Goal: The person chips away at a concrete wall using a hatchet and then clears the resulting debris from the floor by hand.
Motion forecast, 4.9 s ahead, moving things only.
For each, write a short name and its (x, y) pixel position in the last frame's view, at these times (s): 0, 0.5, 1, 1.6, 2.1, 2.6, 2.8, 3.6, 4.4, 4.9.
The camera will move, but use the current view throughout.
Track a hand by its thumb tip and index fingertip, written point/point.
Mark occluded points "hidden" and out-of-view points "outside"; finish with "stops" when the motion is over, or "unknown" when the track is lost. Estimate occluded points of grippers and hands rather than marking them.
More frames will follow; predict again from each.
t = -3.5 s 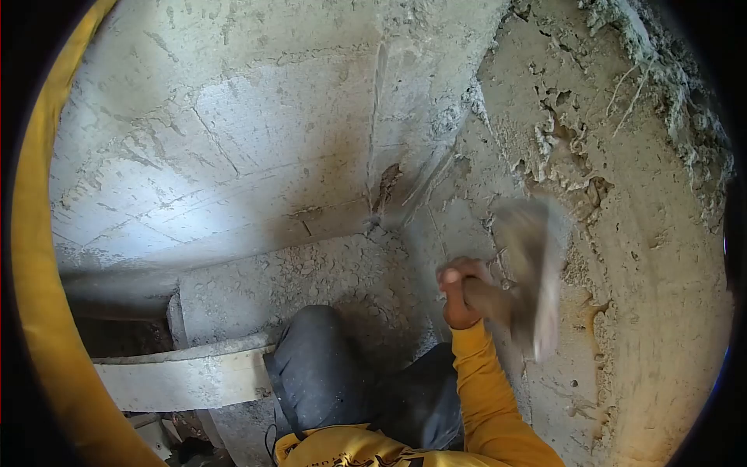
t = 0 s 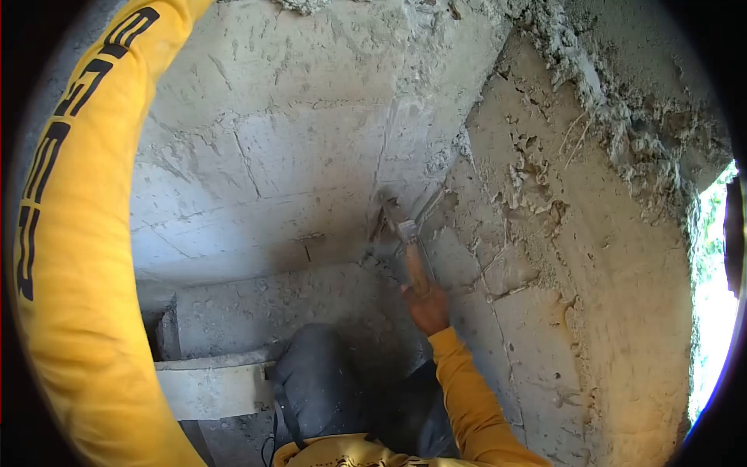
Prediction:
hatchet with wooden handle: hidden (400, 241) (404, 243) (436, 249) (544, 319) (492, 254) (470, 270) (428, 217) (499, 250) (443, 225)

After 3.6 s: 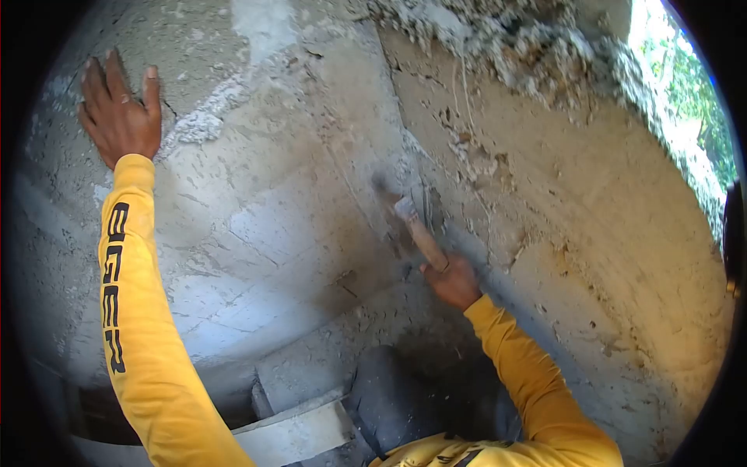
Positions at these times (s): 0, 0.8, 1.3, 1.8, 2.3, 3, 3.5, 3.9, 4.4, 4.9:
hatchet with wooden handle: (413, 222) (474, 226) (423, 224) (414, 236) (411, 247) (412, 248) (406, 264) (500, 250) (447, 221) (417, 219)
left hand: (153, 64)/(116, 43) (156, 63)/(118, 42) (154, 63)/(117, 43) (156, 67)/(118, 45) (160, 66)/(121, 43) (148, 71)/(114, 51) (147, 72)/(116, 54) (140, 77)/(112, 56) (155, 68)/(103, 57) (152, 65)/(114, 44)
right hand: (424, 270)/(432, 262) (442, 253)/(448, 255) (431, 266)/(437, 254) (427, 283)/(435, 276) (431, 281)/(436, 277) (424, 291)/(433, 286) (427, 292)/(435, 289) (431, 269)/(437, 274) (429, 269)/(436, 270) (421, 272)/(432, 267)

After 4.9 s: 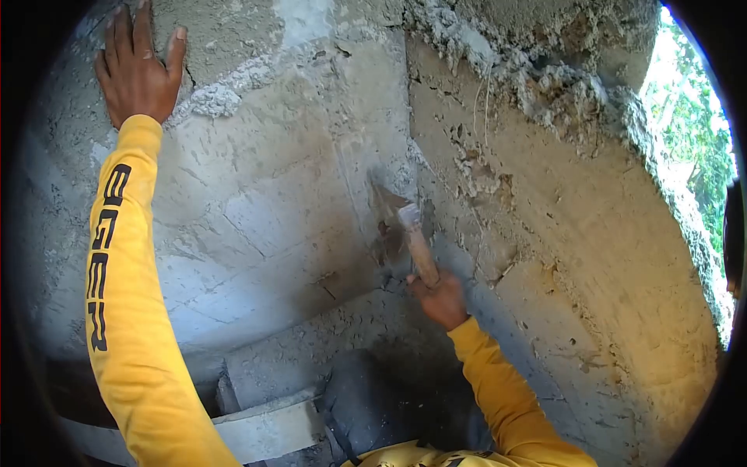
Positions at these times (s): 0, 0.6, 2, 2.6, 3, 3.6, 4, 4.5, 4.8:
hatchet with wooden handle: (412, 228) (410, 215) (509, 216) (501, 183) (401, 197) (403, 207) (454, 200) (526, 212) (394, 215)
right hand: (411, 279)/(421, 275) (408, 272)/(414, 266) (432, 239)/(443, 251) (432, 244)/(441, 248) (406, 265)/(419, 256) (407, 265)/(417, 262) (411, 245)/(415, 248) (436, 245)/(444, 271) (404, 269)/(413, 264)

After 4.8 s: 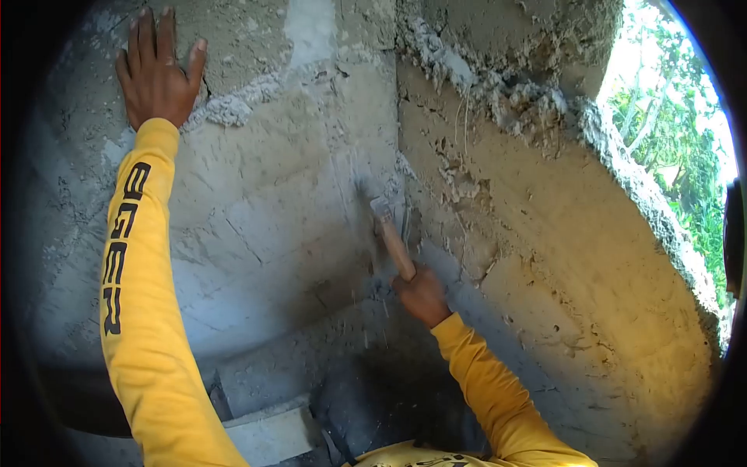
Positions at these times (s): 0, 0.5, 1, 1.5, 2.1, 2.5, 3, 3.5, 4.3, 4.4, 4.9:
hatchet with wooden handle: (385, 221) (384, 230) (468, 240) (447, 200) (443, 189) (383, 205) (383, 214) (427, 235) (388, 252) (395, 243) (384, 245)
left hand: (200, 33)/outside (189, 56)/(170, 11) (190, 50)/(168, 7) (191, 50)/(170, 9) (207, 38)/(181, 3) (203, 41)/(175, 7) unknown
right hand: (395, 270)/(403, 266) (397, 277)/(407, 273) (405, 249)/(412, 257) (407, 255)/(416, 252) (407, 248)/(413, 239) (390, 265)/(399, 259) (391, 262)/(399, 262) (400, 267)/(408, 250) (396, 294)/(403, 289) (401, 290)/(410, 287) (389, 279)/(397, 278)

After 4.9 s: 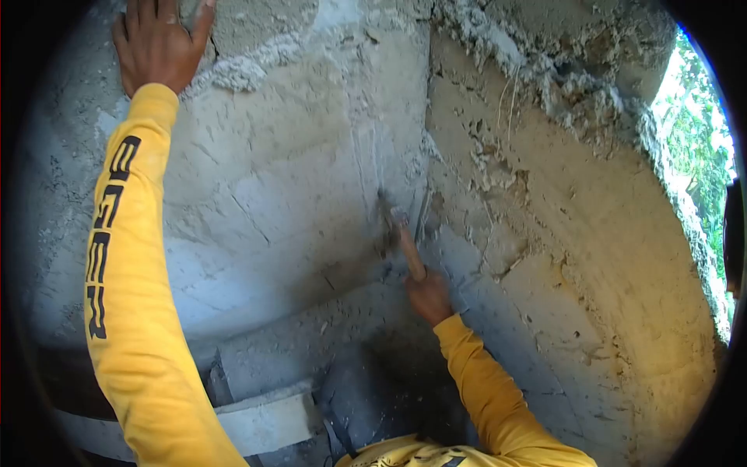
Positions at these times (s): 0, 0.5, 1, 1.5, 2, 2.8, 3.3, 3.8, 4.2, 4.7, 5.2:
hatchet with wooden handle: (402, 230) (403, 240) (466, 264) (458, 248) (413, 244) (423, 254) (400, 254) (425, 272) (434, 250) (400, 258) (390, 263)
left hand: (186, 6)/outside (194, 6)/outside outside (201, 1)/outside outside outside outside outside outside (209, 1)/outside (210, 1)/outside
right hand: (406, 267)/(413, 265) (415, 283)/(422, 283) (419, 271)/(425, 271) (425, 275)/(432, 272) (416, 287)/(422, 284) (419, 303)/(428, 299) (406, 287)/(414, 286) (401, 287)/(407, 288) (412, 287)/(418, 291) (400, 299)/(409, 299) (396, 295)/(404, 296)

